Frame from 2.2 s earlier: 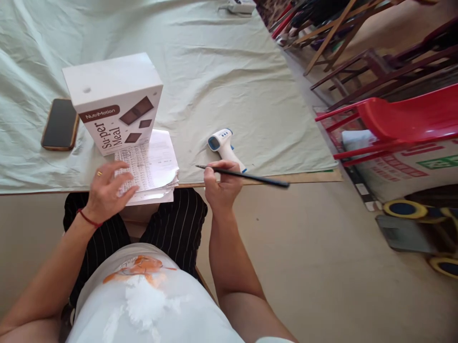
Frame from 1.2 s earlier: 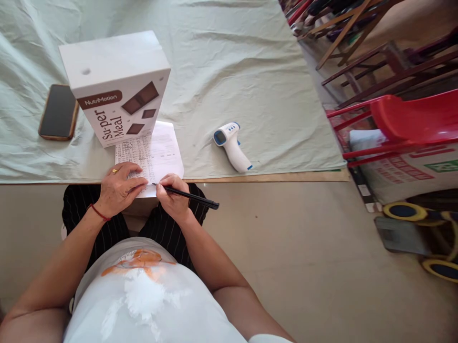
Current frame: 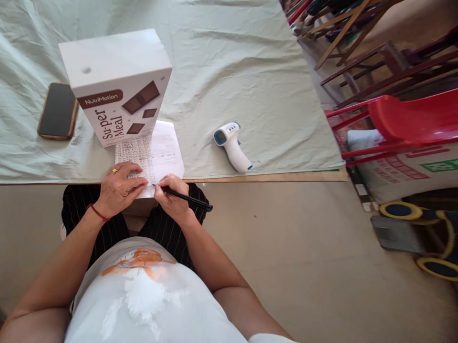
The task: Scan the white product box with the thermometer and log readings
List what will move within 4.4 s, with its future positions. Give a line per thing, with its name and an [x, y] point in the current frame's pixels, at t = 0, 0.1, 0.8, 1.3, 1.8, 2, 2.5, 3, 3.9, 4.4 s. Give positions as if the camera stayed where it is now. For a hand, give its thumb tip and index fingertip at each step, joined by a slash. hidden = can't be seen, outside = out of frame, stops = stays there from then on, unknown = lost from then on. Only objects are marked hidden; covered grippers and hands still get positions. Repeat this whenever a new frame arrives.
black pen: [182, 196] [183, 196] [183, 198] [191, 196] [187, 197] [191, 196] [187, 197] [188, 197] [187, 156] [188, 153]
right hand: [158, 185]/[160, 193] [158, 184]/[160, 193] [159, 184]/[161, 193] [163, 184]/[164, 191] [162, 185]/[163, 193] [163, 185]/[164, 192] [161, 185]/[162, 192] [162, 184]/[163, 190] [197, 149]/[190, 132] [167, 175]/[163, 177]

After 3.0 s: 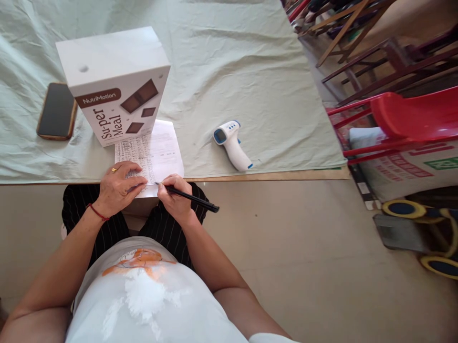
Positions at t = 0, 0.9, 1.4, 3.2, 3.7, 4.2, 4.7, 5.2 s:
white Super Meal product box: [117, 88] [117, 88] hidden [141, 139] stops
black pen: [188, 196] [186, 155] stops
white and blue infrared thermometer: [231, 144] [231, 144] [231, 144] [169, 193] [160, 193] stops
right hand: [161, 184]/[163, 190] [196, 148]/[190, 131] [166, 174]/[163, 176] [146, 212]/[149, 205] [140, 207]/[145, 207] stops

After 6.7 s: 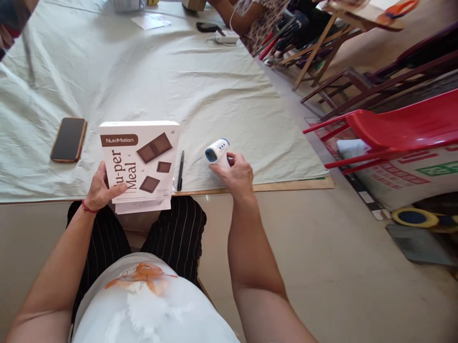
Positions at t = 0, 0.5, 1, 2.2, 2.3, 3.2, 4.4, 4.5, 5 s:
white Super Meal product box: [140, 161] [118, 111] hidden [117, 103] stops
black pen: [180, 171] [180, 171] [190, 172] [170, 153] [167, 147] [161, 151] stops
stack of paper log sheets: [143, 206] [143, 206] [143, 206] [144, 192] stops
left hand: [128, 187]/[120, 163] [116, 150]/[93, 122] unknown
right hand: [208, 165]/[219, 158] [187, 164]/[192, 158] [191, 170]/[181, 162] [151, 149]/[151, 147] [149, 149]/[148, 147] [148, 153]/[151, 156] stops

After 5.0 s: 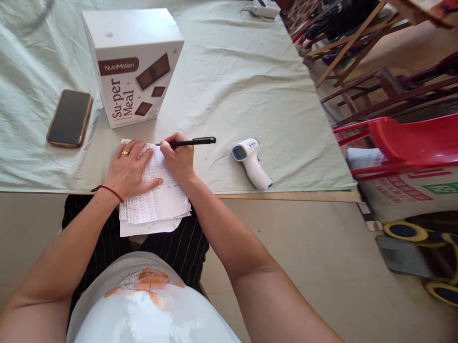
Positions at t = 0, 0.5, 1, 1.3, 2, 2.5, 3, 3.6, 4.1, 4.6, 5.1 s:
white Super Meal product box: [134, 70] [134, 70] [134, 70] [134, 70] [134, 70] [134, 70] [134, 70] [134, 70] [129, 71] [119, 68] [148, 146]
black pen: [186, 142] [185, 142] [187, 142] [187, 142] [186, 142] [186, 142] [192, 142] [191, 149] [199, 161] stops
right hand: [162, 140]/[165, 147] [162, 141]/[165, 146] [163, 140]/[167, 146] [163, 140]/[167, 146] [162, 140]/[167, 146] [163, 140]/[167, 146] [166, 138]/[169, 144] [181, 152]/[175, 136] [157, 172]/[153, 163] [162, 168]/[151, 162] [167, 165]/[153, 161]

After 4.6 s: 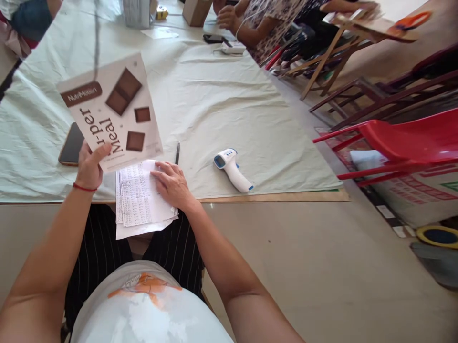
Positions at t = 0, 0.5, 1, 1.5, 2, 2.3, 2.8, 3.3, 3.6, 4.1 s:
white Super Meal product box: [113, 112] [135, 161] [136, 166] stops
white and blue infrared thermometer: [231, 169] [231, 169] [229, 164] [173, 217] [154, 216] stops
left hand: [111, 144]/[105, 138] [122, 178]/[116, 165] [123, 183]/[117, 166] [121, 185]/[119, 167] [120, 188]/[119, 167] [119, 188]/[119, 168] [119, 189]/[120, 168] [120, 190]/[120, 171] stops
right hand: [157, 180]/[148, 175] [162, 177]/[149, 175] [223, 172]/[236, 170] [154, 243]/[158, 229] [134, 237]/[145, 229] [133, 234]/[139, 226] [133, 235]/[139, 230] stops

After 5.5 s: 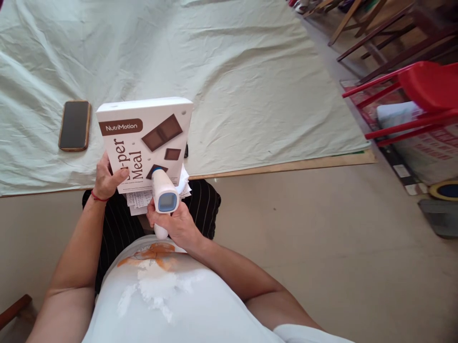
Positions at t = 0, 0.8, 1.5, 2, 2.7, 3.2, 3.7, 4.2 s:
white Super Meal product box: [145, 145] [145, 144] [108, 99] [109, 94] [115, 96] stops
black pen: [186, 151] [186, 151] [186, 151] [186, 151] [195, 124] [186, 141] [174, 137] [171, 136]
white and blue infrared thermometer: [164, 197] [226, 134] [229, 140] stops
stack of paper log sheets: [140, 200] [140, 200] [153, 175] [151, 174] [156, 175] [158, 179] stops
left hand: [128, 171]/[127, 153] [128, 169]/[127, 150] [110, 140]/[91, 120] [112, 129]/[78, 104] [157, 172]/[153, 149] [159, 173]/[156, 151] [163, 175]/[158, 147] [162, 175]/[156, 146]
right hand: [146, 215]/[152, 211] [216, 149]/[224, 137] [163, 169]/[164, 156] [166, 169]/[164, 157] [191, 128]/[183, 117] [169, 130]/[165, 131] [161, 139]/[162, 142] [160, 139]/[160, 143]

